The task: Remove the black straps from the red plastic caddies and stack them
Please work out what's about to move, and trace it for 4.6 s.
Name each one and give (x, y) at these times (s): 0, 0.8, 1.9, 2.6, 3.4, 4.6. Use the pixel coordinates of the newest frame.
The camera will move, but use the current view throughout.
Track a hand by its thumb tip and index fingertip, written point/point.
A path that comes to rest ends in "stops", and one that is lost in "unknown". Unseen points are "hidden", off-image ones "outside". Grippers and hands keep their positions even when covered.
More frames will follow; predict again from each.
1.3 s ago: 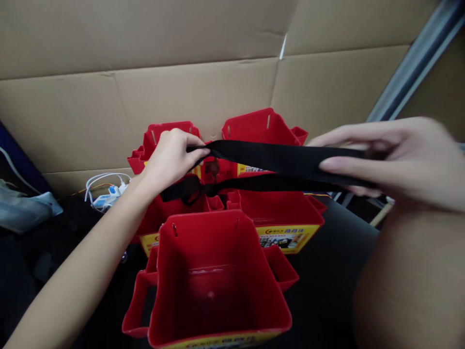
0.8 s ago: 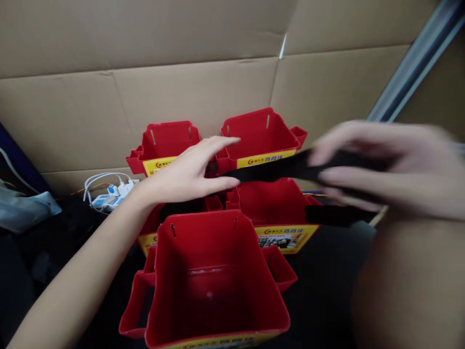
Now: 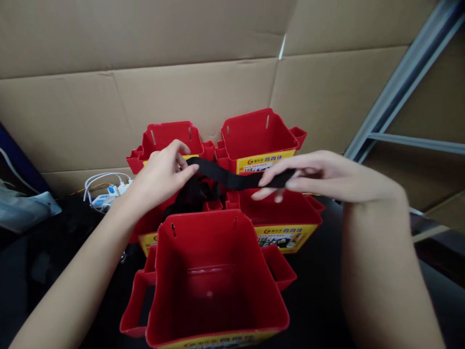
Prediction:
black webbing strap: (232, 180) (201, 180) (197, 178) (189, 182) (196, 182) (191, 189)
red plastic caddy with yellow label: (212, 281) (197, 273) (196, 274) (199, 272) (201, 272) (214, 289)
left hand: (199, 170)/(193, 161) (202, 221)/(202, 225) (202, 222)/(200, 227) (204, 221)/(203, 225) (206, 221)/(202, 225) (214, 225)/(214, 222)
right hand: (284, 191)/(269, 188) (236, 213)/(230, 228) (252, 231)/(231, 233) (235, 226)/(240, 226) (242, 206)/(225, 207) (251, 222)/(234, 231)

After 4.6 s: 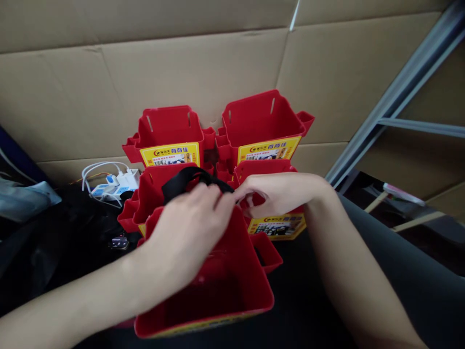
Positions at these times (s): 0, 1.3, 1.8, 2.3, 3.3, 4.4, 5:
black webbing strap: (190, 178) (201, 179) (205, 186) (194, 215) (218, 173) (221, 166) (181, 194)
red plastic caddy with yellow label: (214, 276) (212, 258) (216, 266) (202, 262) (177, 271) (164, 264) (215, 253)
left hand: (214, 215)/(214, 211) (166, 265)/(160, 283) (211, 237)/(213, 218) (171, 215)/(165, 224) (181, 220)/(180, 237) (173, 208)/(180, 219) (130, 180)/(146, 180)
right hand: (252, 211)/(235, 220) (248, 206)/(258, 204) (239, 207)/(244, 213) (231, 209)/(244, 213) (267, 151)/(253, 158) (219, 206)/(203, 202) (234, 204)/(231, 211)

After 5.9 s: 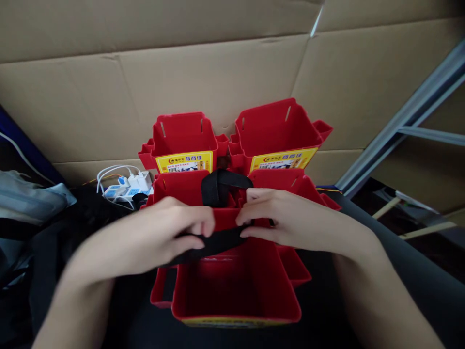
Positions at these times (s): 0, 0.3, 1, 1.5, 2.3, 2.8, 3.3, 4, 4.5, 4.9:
black webbing strap: (218, 240) (190, 224) (202, 233) (235, 183) (198, 207) (166, 228) (218, 248) (243, 297) (241, 295) (240, 299)
red plastic caddy with yellow label: (231, 271) (231, 272) (232, 276) (239, 278) (231, 276) stops
right hand: (244, 229)/(238, 232) (248, 230)/(244, 234) (247, 230)/(223, 227) (228, 235)/(230, 240) (198, 259)/(169, 225) (164, 228)/(170, 230) (240, 214)/(231, 210) (197, 217)/(195, 218) (197, 213)/(193, 215) (199, 208)/(194, 216)

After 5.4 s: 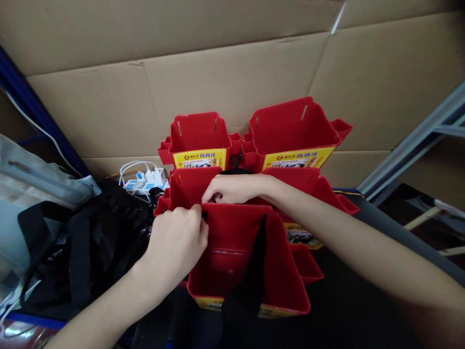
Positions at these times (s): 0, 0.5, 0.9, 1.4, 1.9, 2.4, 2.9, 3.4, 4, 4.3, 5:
black webbing strap: (248, 281) (259, 290) (260, 295) (259, 298) (255, 294) (267, 293) (273, 284) (215, 174) (218, 177) (209, 191) (214, 190)
red plastic caddy with yellow label: (241, 260) (239, 271) (239, 275) (239, 275) (238, 262) (246, 259) (248, 262) stops
left hand: (200, 215)/(193, 224) (200, 217)/(197, 220) (197, 225)/(200, 217) (199, 223)/(197, 219) (205, 212)/(205, 208) (206, 214)/(203, 215) (217, 196)/(214, 202) (187, 185)/(194, 182) (204, 207)/(220, 203) (167, 179)/(172, 178) (167, 178)/(174, 180)
right hand: (219, 205)/(216, 215) (217, 202)/(214, 214) (215, 198)/(213, 206) (218, 201)/(214, 210) (223, 181)/(223, 181) (241, 161)/(240, 161) (229, 166)/(237, 177) (237, 211)/(229, 219) (237, 210)/(225, 216) (237, 210)/(228, 218) (232, 221)/(226, 212)

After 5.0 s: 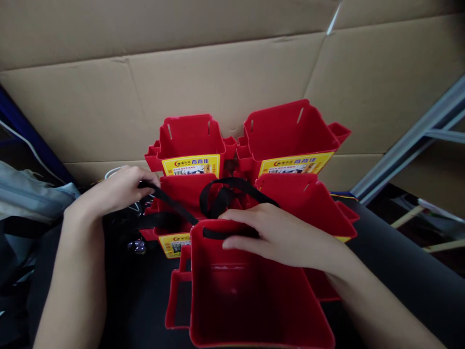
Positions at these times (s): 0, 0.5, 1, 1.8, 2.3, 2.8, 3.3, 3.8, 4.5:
black webbing strap: (207, 199) (209, 199) (208, 199) (204, 157) (262, 145) (214, 151) (257, 144) (255, 140) (236, 124)
red plastic caddy with yellow label: (247, 286) (242, 287) (241, 285) (239, 278) stops
left hand: (155, 187)/(163, 189) (142, 180)/(134, 178) (110, 165)/(123, 160) (195, 174)/(197, 145) (168, 200)/(171, 190) (206, 167)/(202, 176) (180, 151)/(171, 152) (241, 171)/(221, 167) (225, 124)/(202, 130)
right hand: (227, 238)/(220, 225) (229, 228)/(221, 228) (228, 228)/(225, 231) (192, 165)/(191, 165) (344, 52)/(286, 63) unknown

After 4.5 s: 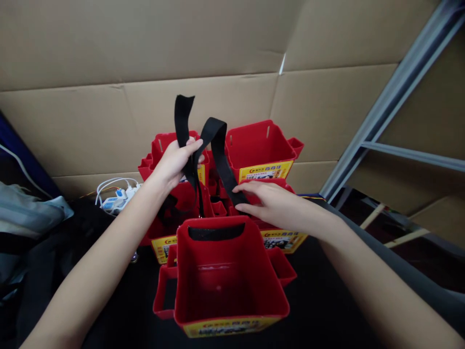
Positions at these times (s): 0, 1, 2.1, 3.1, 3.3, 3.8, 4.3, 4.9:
black webbing strap: (214, 141) (216, 164) (207, 182) (208, 175) (210, 167) (210, 170) (210, 175) (212, 183)
left hand: (206, 141)/(187, 146) (205, 186)/(191, 184) (211, 185)/(206, 190) (209, 187)/(202, 199) (210, 183)/(194, 200) (209, 186)/(203, 199) (208, 192)/(205, 200) (197, 195)/(202, 201)
right hand: (237, 204)/(233, 191) (219, 202)/(223, 197) (214, 177)/(220, 178) (211, 191)/(206, 179) (209, 186)/(210, 180) (210, 185)/(215, 186) (212, 188)/(216, 186) (221, 180)/(227, 179)

